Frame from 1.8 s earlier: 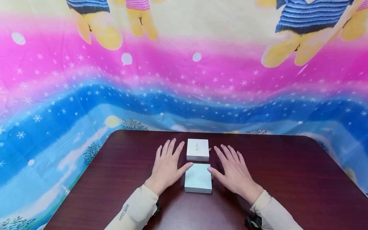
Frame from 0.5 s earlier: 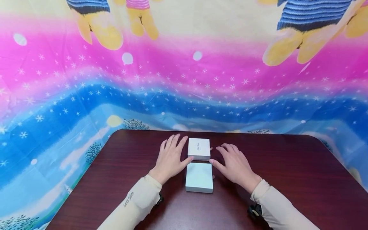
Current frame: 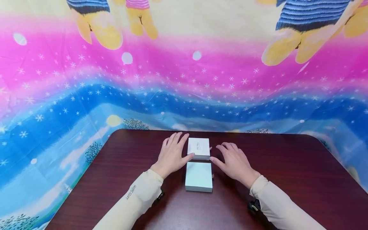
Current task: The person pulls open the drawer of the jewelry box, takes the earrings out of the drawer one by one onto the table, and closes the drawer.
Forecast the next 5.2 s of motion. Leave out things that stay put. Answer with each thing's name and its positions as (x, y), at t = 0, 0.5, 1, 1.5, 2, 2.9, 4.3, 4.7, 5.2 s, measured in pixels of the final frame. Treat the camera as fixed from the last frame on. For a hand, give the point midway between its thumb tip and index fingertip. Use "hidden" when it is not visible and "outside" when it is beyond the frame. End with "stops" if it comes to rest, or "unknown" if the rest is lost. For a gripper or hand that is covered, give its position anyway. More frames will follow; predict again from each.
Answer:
right hand: (216, 154) (216, 152) (215, 151) (215, 150) (215, 150) stops

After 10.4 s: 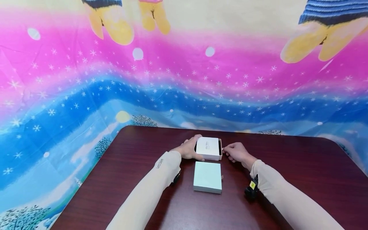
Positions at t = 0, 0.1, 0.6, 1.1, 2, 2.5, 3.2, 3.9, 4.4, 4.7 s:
white jewelry box drawer with black lining: (220, 148) (220, 148) (221, 149) (222, 149) (223, 149) (223, 149) (224, 149) stops
right hand: (226, 151) (226, 151) (226, 152) (228, 152) (230, 152) (231, 153) (234, 153) (236, 154) stops

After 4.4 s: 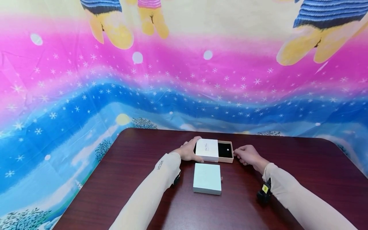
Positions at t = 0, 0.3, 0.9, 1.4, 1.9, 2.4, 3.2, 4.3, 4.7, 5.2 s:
right hand: (236, 155) (238, 155) (240, 155) (242, 155) (243, 155) (244, 155) (245, 153) (247, 144) (245, 142) (240, 146)

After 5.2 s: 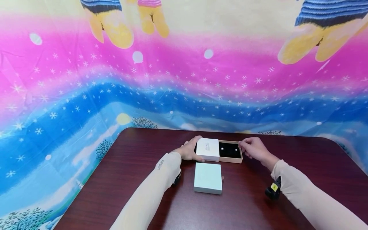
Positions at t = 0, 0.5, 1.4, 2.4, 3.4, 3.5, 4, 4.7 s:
right hand: (241, 145) (236, 146) (232, 146) (227, 148) (225, 150) stops

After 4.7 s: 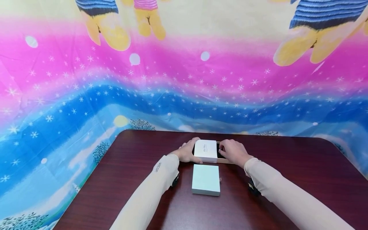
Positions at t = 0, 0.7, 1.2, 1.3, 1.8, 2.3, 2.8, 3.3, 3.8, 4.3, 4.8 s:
small pearl earring: (220, 150) (219, 150) (219, 149) (219, 149) (221, 147) (222, 146) (226, 145) (228, 143) (232, 142) (235, 140) (239, 139)
right hand: (222, 152) (222, 150) (222, 150) (222, 150) (223, 149) (224, 148) (228, 146) (231, 145) (235, 143) (238, 141) (241, 140)

